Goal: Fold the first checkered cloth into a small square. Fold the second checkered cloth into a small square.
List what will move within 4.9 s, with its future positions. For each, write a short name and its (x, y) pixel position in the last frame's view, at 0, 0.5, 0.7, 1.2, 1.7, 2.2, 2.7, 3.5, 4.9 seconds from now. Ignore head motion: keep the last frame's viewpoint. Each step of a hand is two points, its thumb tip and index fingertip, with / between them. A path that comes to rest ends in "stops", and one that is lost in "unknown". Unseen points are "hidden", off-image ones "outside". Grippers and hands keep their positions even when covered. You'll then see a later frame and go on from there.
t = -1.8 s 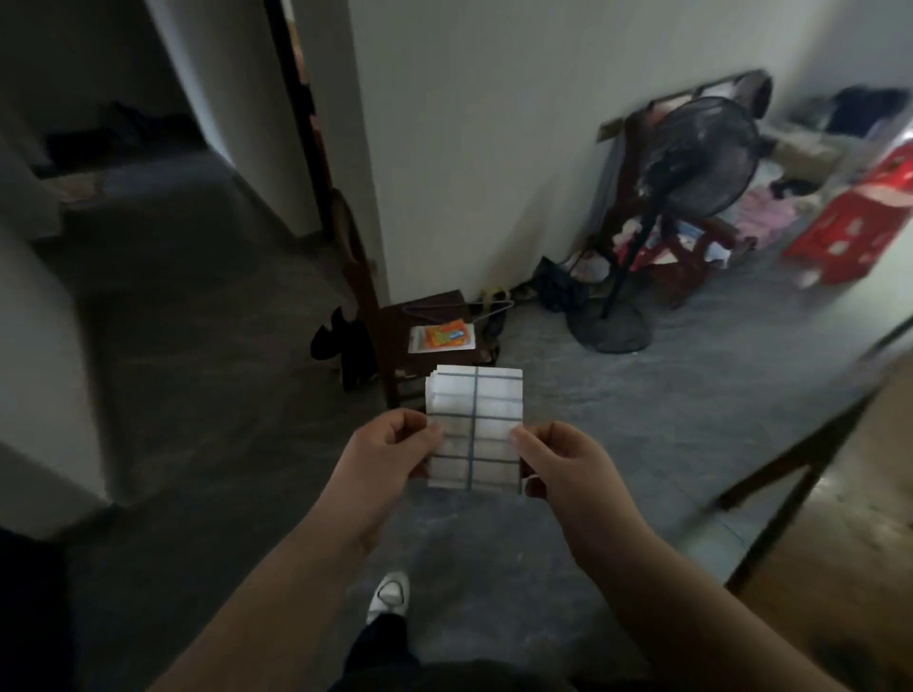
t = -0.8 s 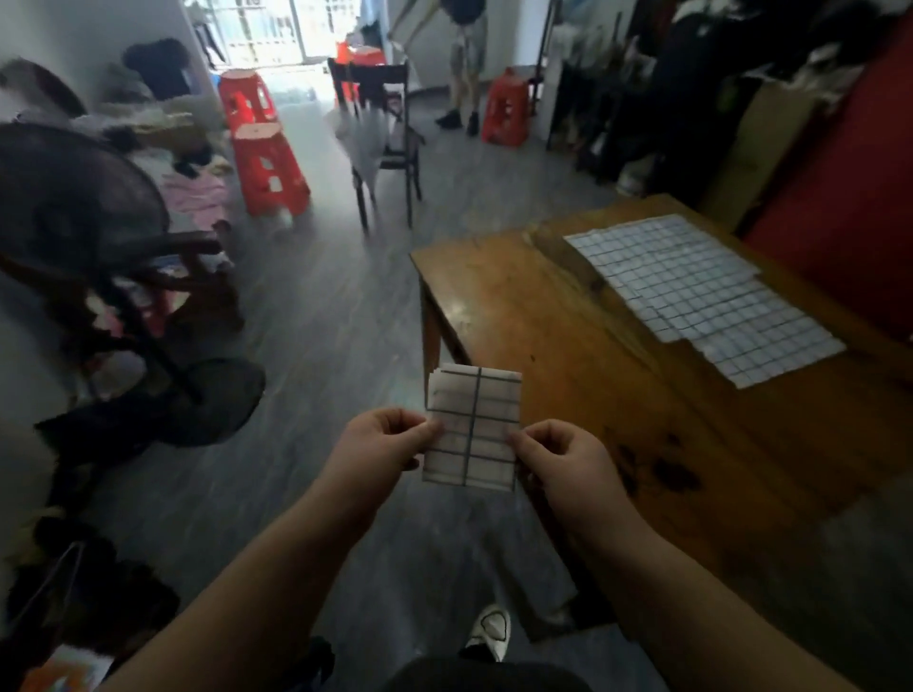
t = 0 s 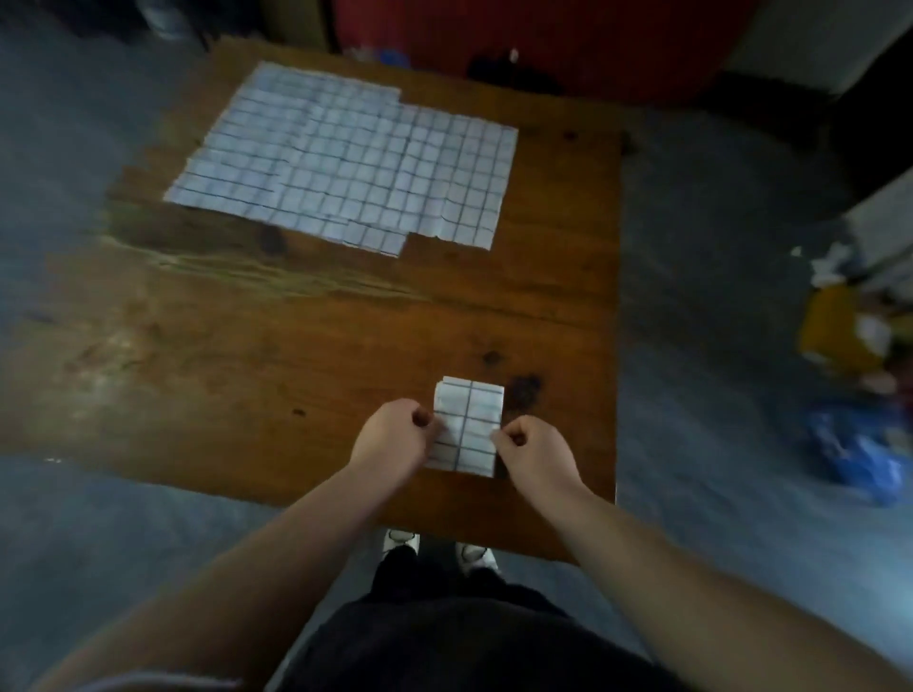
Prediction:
small folded white checkered cloth: (465, 425) (463, 460) (464, 458) (459, 485) stops
left hand: (442, 418)/(432, 431) (443, 445)/(426, 436) (443, 436)/(433, 420) (664, 423)/(680, 357) outside outside outside outside outside
right hand: (493, 427)/(496, 440) (495, 458)/(502, 473) (512, 458)/(517, 469) (709, 466)/(756, 417) outside outside outside outside outside

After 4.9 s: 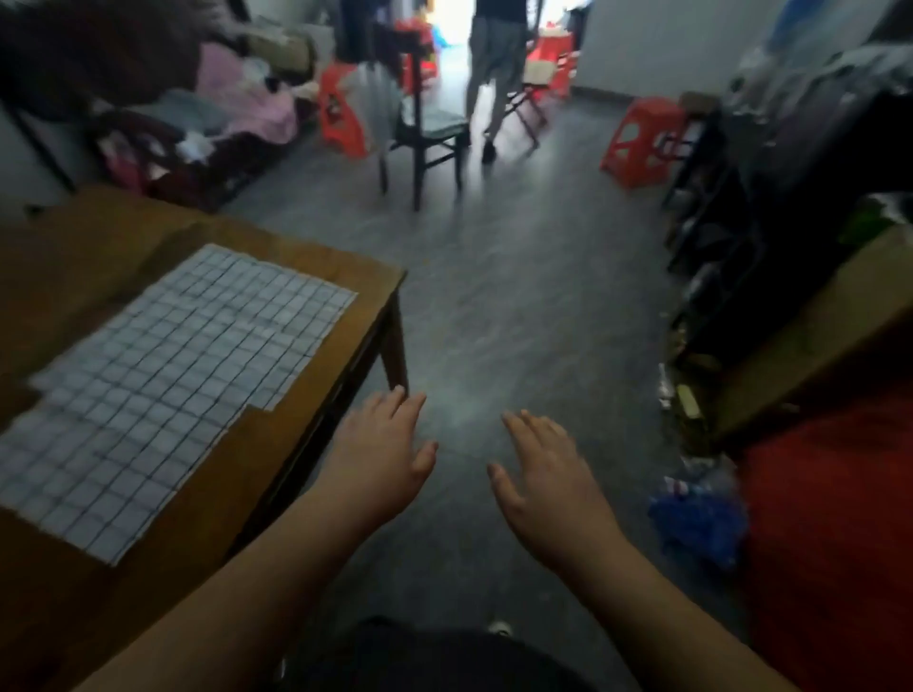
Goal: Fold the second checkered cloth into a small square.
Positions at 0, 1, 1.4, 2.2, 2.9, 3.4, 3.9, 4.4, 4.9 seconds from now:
white checkered cloth: (121, 435) (106, 360) (112, 379) (77, 421) (97, 468) (80, 482) (34, 457) (70, 444) (73, 449)
left hand: (437, 434)/(418, 381) (135, 425)/(116, 416) (100, 469)/(82, 460) (169, 502)/(140, 491) (196, 603)/(180, 566) (162, 595)/(169, 591) (6, 548)/(14, 536) (4, 507)/outside (68, 524)/(58, 502)
right hand: (490, 454)/(509, 399) (217, 376)/(215, 361) (212, 415)/(190, 409) (214, 425)/(168, 423) (297, 463)/(255, 471) (264, 446)/(265, 453) (179, 388)/(179, 390) (129, 384)/(137, 389) (166, 409)/(150, 405)

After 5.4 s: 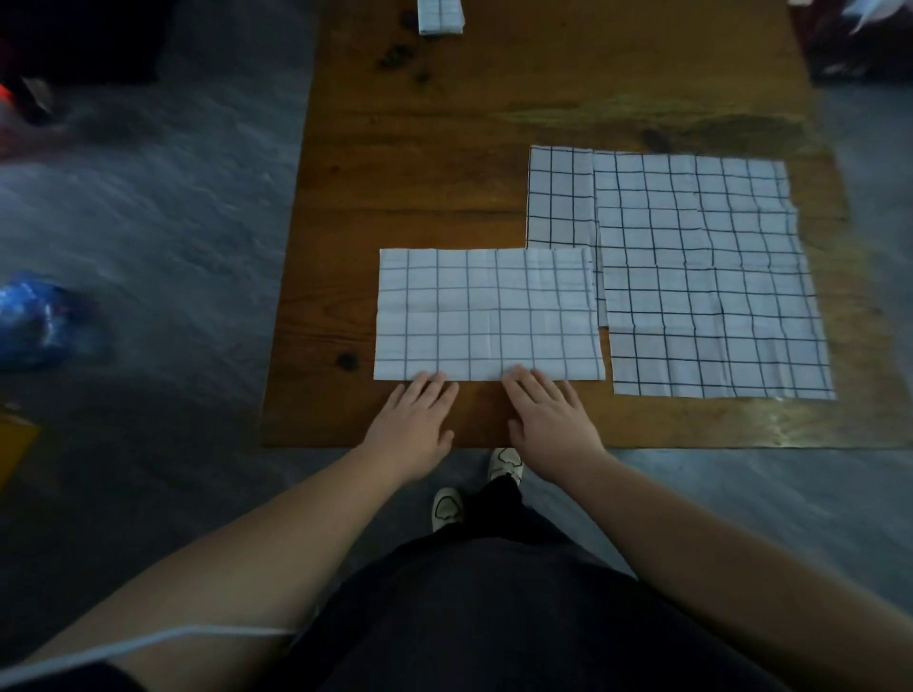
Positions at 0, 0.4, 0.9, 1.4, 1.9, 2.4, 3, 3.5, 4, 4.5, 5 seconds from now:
white checkered cloth: (488, 314) (495, 316) (497, 317) (496, 317) (497, 316) (509, 316) (496, 327) (503, 340) (485, 349) (479, 310) (484, 300)
left hand: (454, 424)/(453, 374) (429, 416)/(421, 371) (477, 415)/(478, 364) (434, 416)/(429, 370) (455, 407)/(459, 362) (457, 389)/(460, 357) (442, 382)/(443, 329) (447, 455)/(463, 424) (422, 440)/(436, 423) (409, 320)/(421, 301) (420, 270)/(399, 265)
right hand: (511, 413)/(509, 366) (537, 417)/(542, 371) (527, 422)/(528, 370) (559, 416)/(568, 370) (597, 379)/(600, 354) (546, 429)/(532, 405) (498, 442)/(479, 401) (558, 463)/(545, 415) (563, 455)/(554, 445) (560, 323)/(557, 321) (536, 257)/(532, 260)

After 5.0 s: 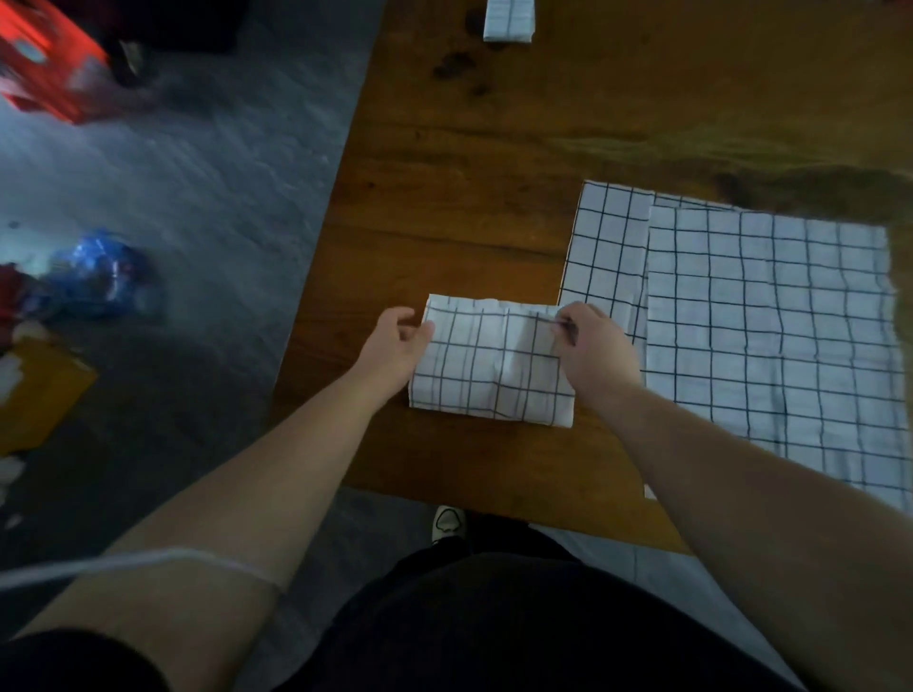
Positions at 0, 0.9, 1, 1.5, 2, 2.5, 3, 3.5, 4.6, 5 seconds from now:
white checkered cloth: (495, 360) (494, 358) (492, 358) (483, 359) (483, 360) (485, 360) (485, 359) (485, 359) (429, 347) (435, 353)
left hand: (430, 320)/(412, 305) (462, 448)/(465, 395) (454, 449)/(458, 397) (470, 463)/(476, 408) (422, 451)/(415, 397) (458, 452)/(462, 398) (434, 410)/(445, 374) (468, 392)/(487, 337) (387, 377)/(407, 339) (375, 412)/(408, 382)
right hand: (559, 322)/(556, 323) (527, 449)/(522, 398) (527, 452)/(527, 399) (485, 460)/(485, 407) (528, 465)/(551, 412) (493, 456)/(501, 402) (550, 416)/(566, 394) (542, 401)/(565, 397) (449, 372)/(443, 364) (461, 430)/(466, 393)

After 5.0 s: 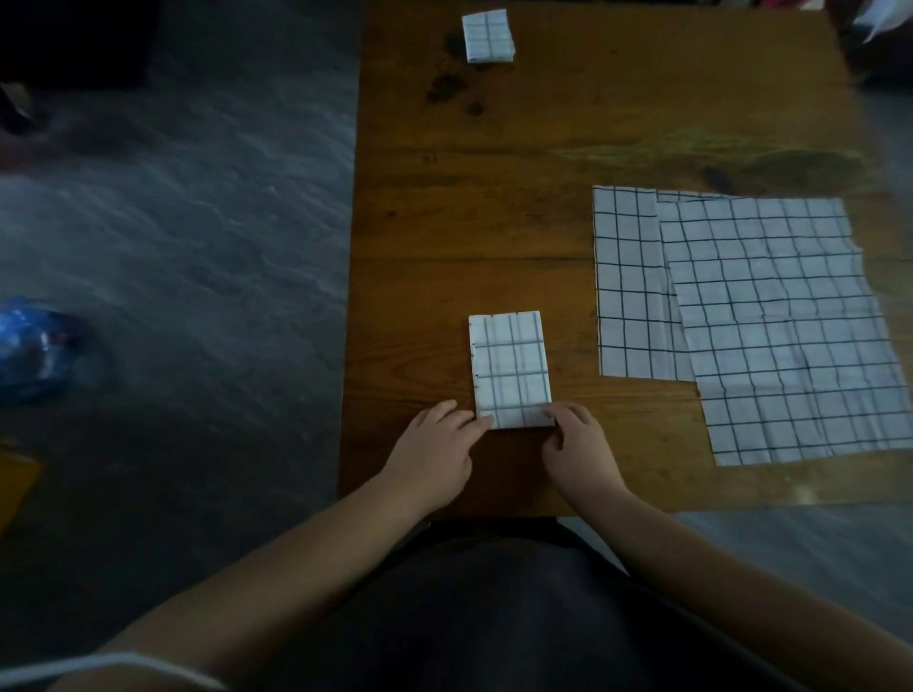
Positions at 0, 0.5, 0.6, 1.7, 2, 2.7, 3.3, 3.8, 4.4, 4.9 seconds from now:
white checkered cloth: (509, 370) (510, 370) (509, 370) (495, 386) (486, 386) stops
left hand: (467, 440)/(490, 403) (495, 473)/(503, 420) (494, 473)/(503, 420) (451, 430)/(441, 382) (436, 448)/(448, 396) (478, 463)/(482, 411) (452, 462)/(440, 410) (470, 461)/(469, 409) (443, 393)/(452, 348) (444, 411)/(450, 354)
right hand: (552, 439)/(543, 403) (528, 470)/(521, 417) (526, 470)/(521, 418) (476, 484)/(464, 434) (490, 456)/(474, 406) (482, 471)/(487, 413) (524, 464)/(538, 413) (504, 464)/(508, 414) (534, 402)/(566, 383) (526, 404)/(546, 397)

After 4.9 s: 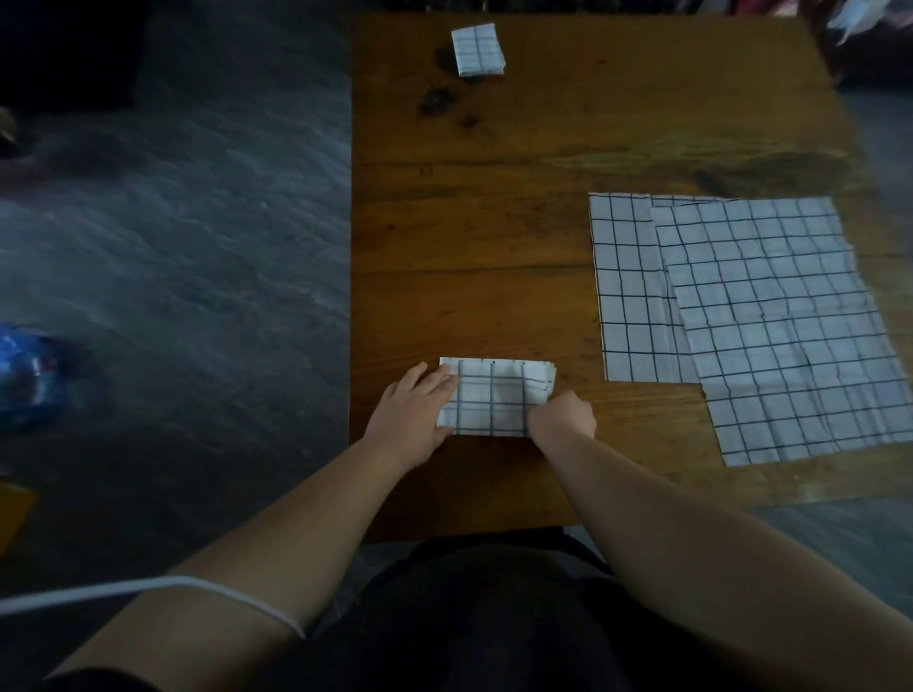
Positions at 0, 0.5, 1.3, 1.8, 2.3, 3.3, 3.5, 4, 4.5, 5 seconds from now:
white checkered cloth: (494, 397) (479, 390) (465, 394) (477, 397) (493, 420) (550, 465) (600, 467) (792, 495) outside (912, 560)
left hand: (452, 424)/(457, 366) (450, 424)/(453, 368) (430, 444)/(442, 411) (435, 430)/(431, 385) (483, 369)/(481, 370) (554, 375)/(561, 385) (622, 381)/(620, 386) (811, 403)/(808, 404) (894, 421)/(892, 415) outside/(894, 464)
right hand: (534, 413)/(553, 405) (486, 409)/(502, 370) (499, 416)/(510, 389) (489, 401)/(499, 390) (527, 400)/(524, 388) (596, 397)/(589, 406) (624, 394)/(628, 407) (873, 412)/(871, 400) outside outside

